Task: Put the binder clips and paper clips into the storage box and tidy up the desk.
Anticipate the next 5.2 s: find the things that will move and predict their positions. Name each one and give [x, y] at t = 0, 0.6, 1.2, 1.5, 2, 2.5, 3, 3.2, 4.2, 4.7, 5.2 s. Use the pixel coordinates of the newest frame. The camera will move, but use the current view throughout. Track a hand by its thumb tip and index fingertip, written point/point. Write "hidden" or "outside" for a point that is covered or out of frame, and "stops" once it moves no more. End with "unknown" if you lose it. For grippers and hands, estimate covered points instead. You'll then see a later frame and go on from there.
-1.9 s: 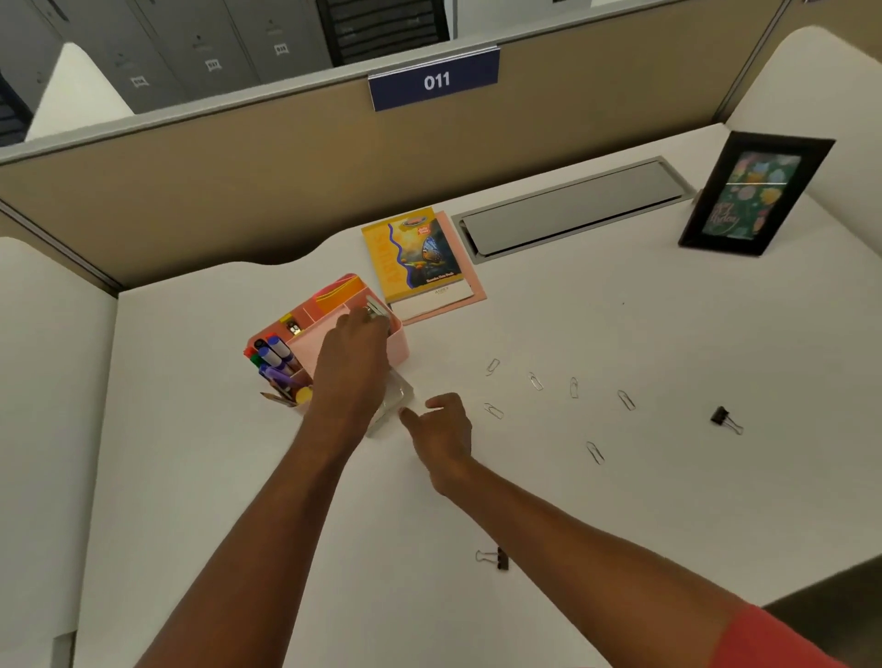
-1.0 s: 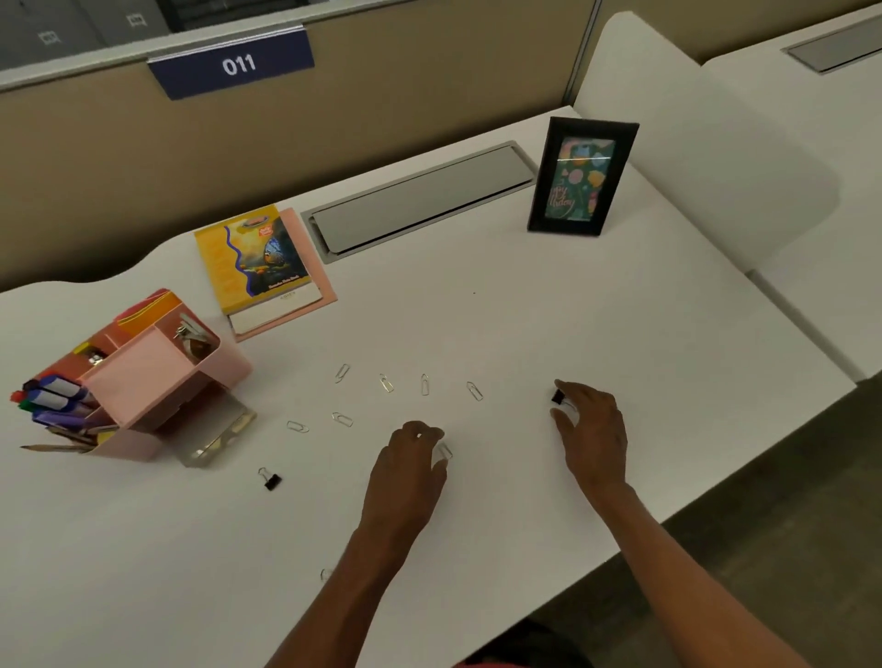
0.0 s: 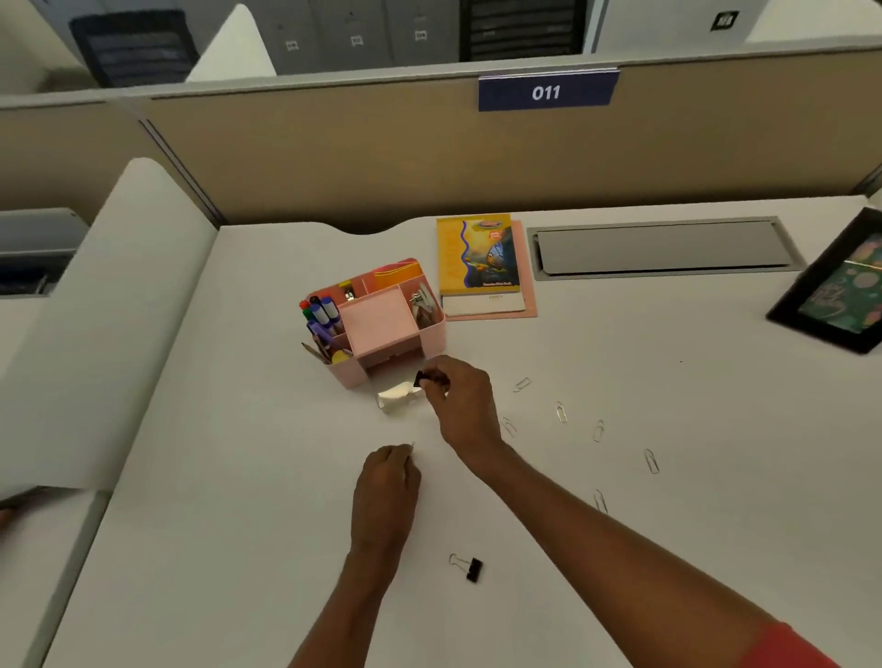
clear plastic drawer: [398, 386] [398, 386] [398, 386] [398, 386] [398, 386] [398, 386] [398, 386] [398, 386] [402, 359] [402, 354] hidden
black binder clip: [422, 379] [403, 384] [407, 378] [407, 378] [407, 378] [407, 378] [407, 378] [407, 378] hidden hidden hidden
black binder clip: [411, 450] [376, 396] [383, 395] [386, 394] [392, 392] hidden hidden hidden hidden hidden hidden
black binder clip: [471, 569] [471, 569] [471, 569] [468, 572] [413, 401] [389, 390] [393, 384] [393, 384] hidden hidden hidden
left hand: [407, 464]/[410, 448] [384, 394]/[381, 379] [396, 379]/[391, 378] [401, 392]/[394, 380] [388, 420]/[387, 403] [394, 427]/[388, 412] [391, 418]/[386, 388] [369, 394]/[368, 346] [374, 366]/[376, 349] [376, 377]/[375, 349] [379, 370]/[375, 343]
right hand: [424, 381]/[422, 369] [401, 364]/[396, 357] [467, 501]/[461, 486] [458, 588]/[450, 555] [420, 402]/[412, 394] [391, 367]/[386, 373] [430, 391]/[427, 378] [410, 414]/[413, 400] [390, 373]/[382, 369] [384, 356]/[382, 362] [378, 348]/[380, 370]

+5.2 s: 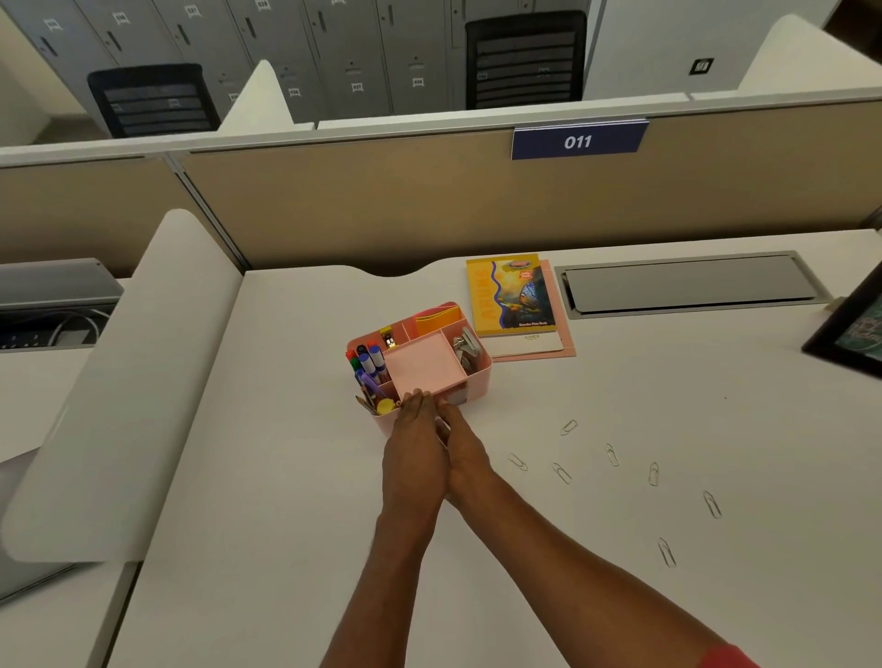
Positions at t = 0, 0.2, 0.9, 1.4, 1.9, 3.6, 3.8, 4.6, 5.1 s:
clear plastic drawer: [449, 395] [451, 407] [454, 418] stops
silver paper clip: [561, 472] [561, 472] [561, 472] [561, 472] [563, 470] [491, 382] hidden hidden hidden
left hand: [436, 421]/[428, 392] [431, 434]/[423, 386] [434, 444]/[426, 390] [527, 469]/[531, 442] [519, 476]/[531, 459] unknown
right hand: [433, 397]/[425, 417] [448, 419]/[437, 427] [455, 446]/[446, 456] [566, 477]/[571, 461] [569, 477]/[568, 456] [493, 380]/[489, 373] [565, 405]/[555, 402] [615, 457]/[619, 444] [625, 457]/[620, 447]

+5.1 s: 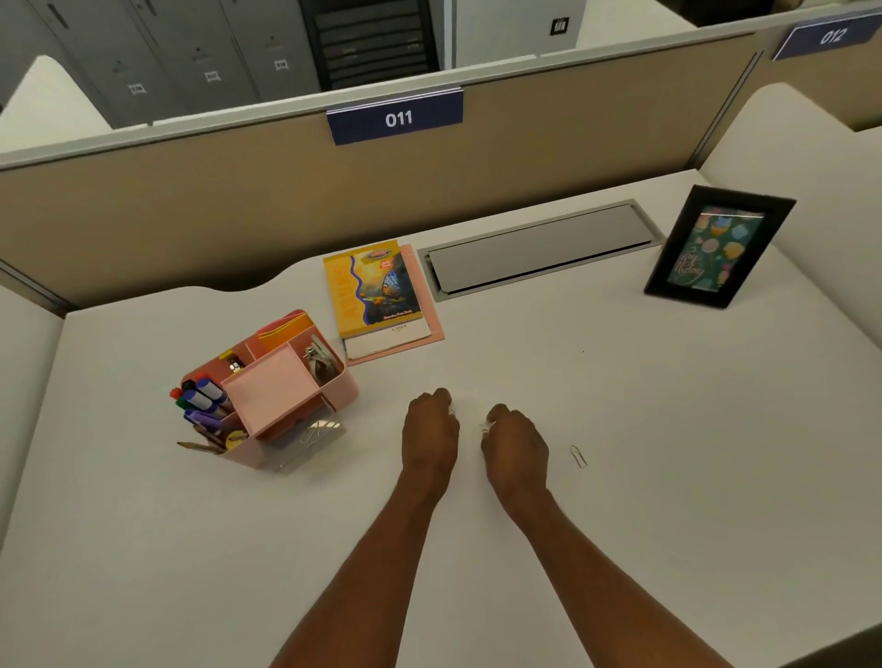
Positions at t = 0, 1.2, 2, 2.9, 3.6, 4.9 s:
silver paper clip: [518, 443] [518, 443] [518, 443] hidden [476, 445] hidden
silver paper clip: [577, 456] [577, 456] [577, 456] hidden [514, 439] hidden
left hand: [443, 411]/[448, 411] [286, 432]/[279, 419] [363, 463]/[348, 442] [522, 466]/[537, 466] [472, 443]/[486, 437] [320, 513]/[324, 490]
right hand: [494, 431]/[490, 422] [310, 416]/[305, 403] [350, 444]/[340, 420] [586, 469]/[583, 480] [529, 445]/[515, 443] [308, 427]/[304, 412]

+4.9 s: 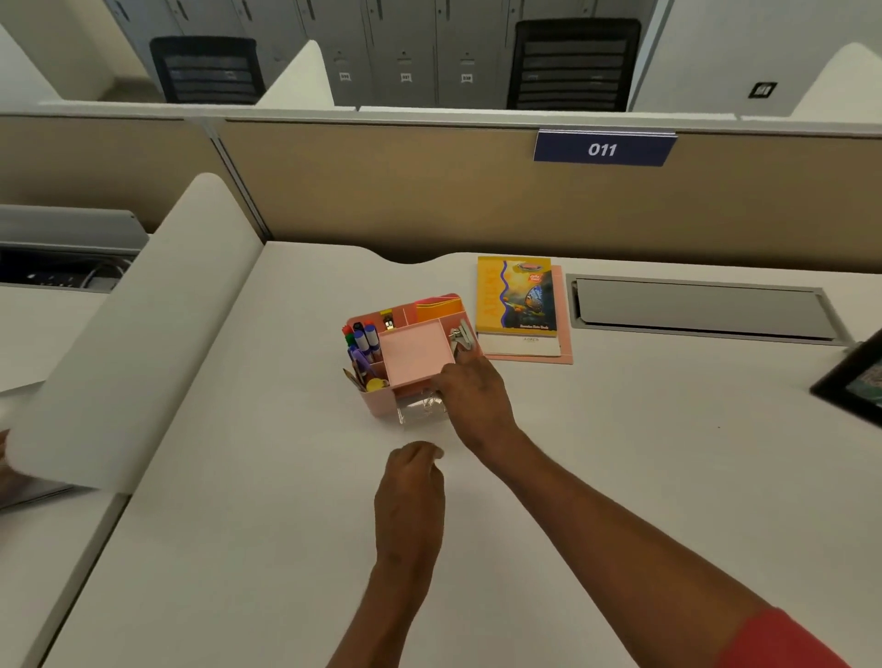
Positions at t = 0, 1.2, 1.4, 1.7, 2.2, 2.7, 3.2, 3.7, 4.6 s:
clear plastic drawer: [420, 404] [420, 404] [420, 404] [420, 404] [420, 404] [420, 404] [451, 402] [437, 400] [447, 384]
silver paper clip: [628, 566] [628, 566] [628, 567] [628, 569] [487, 436] [429, 397] hidden hidden hidden
left hand: [428, 476]/[437, 457] [562, 523]/[571, 505] [571, 533]/[580, 515] [565, 537]/[574, 518] [477, 480]/[480, 459] [419, 439]/[416, 414] [428, 389]/[432, 344] [427, 374]/[428, 347] [429, 375]/[432, 349]
right hand: [438, 397]/[437, 383] [629, 565]/[643, 545] [637, 576]/[642, 557] [634, 581]/[631, 571] [496, 437]/[488, 431] [428, 391]/[419, 384] [463, 429]/[462, 414] [442, 431]/[438, 419] [441, 391]/[440, 383]

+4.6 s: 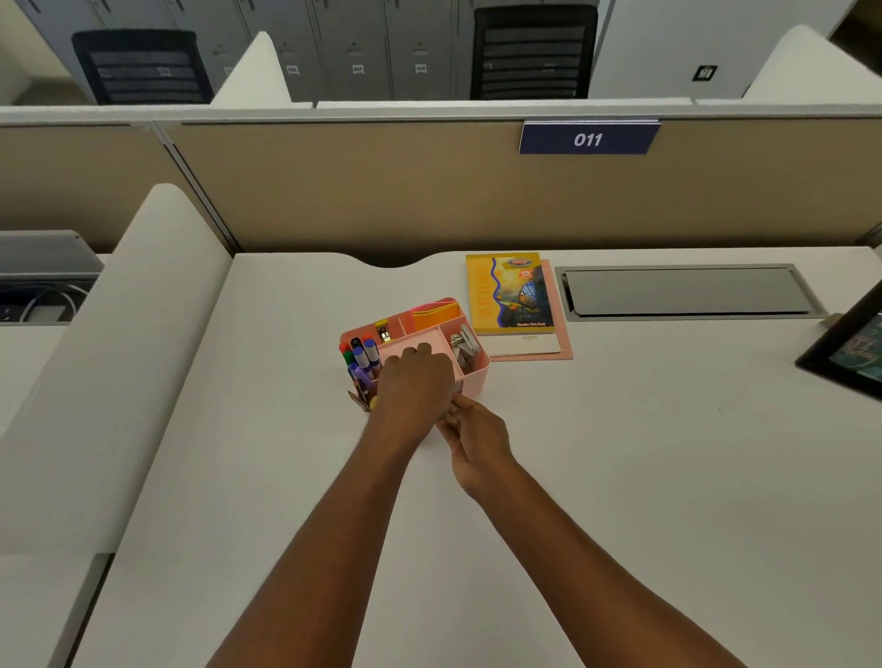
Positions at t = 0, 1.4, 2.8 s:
pink desk organizer: [415, 358] [398, 314] [406, 267]
clear plastic drawer: hidden [401, 350] [406, 302]
clear plastic drawer: [453, 391] [404, 345] [409, 295]
left hand: [440, 387]/[439, 358] [340, 338]/[336, 335] [352, 302]/[342, 294]
right hand: [453, 401]/[450, 393] [459, 322]/[463, 316] [460, 290]/[467, 283]

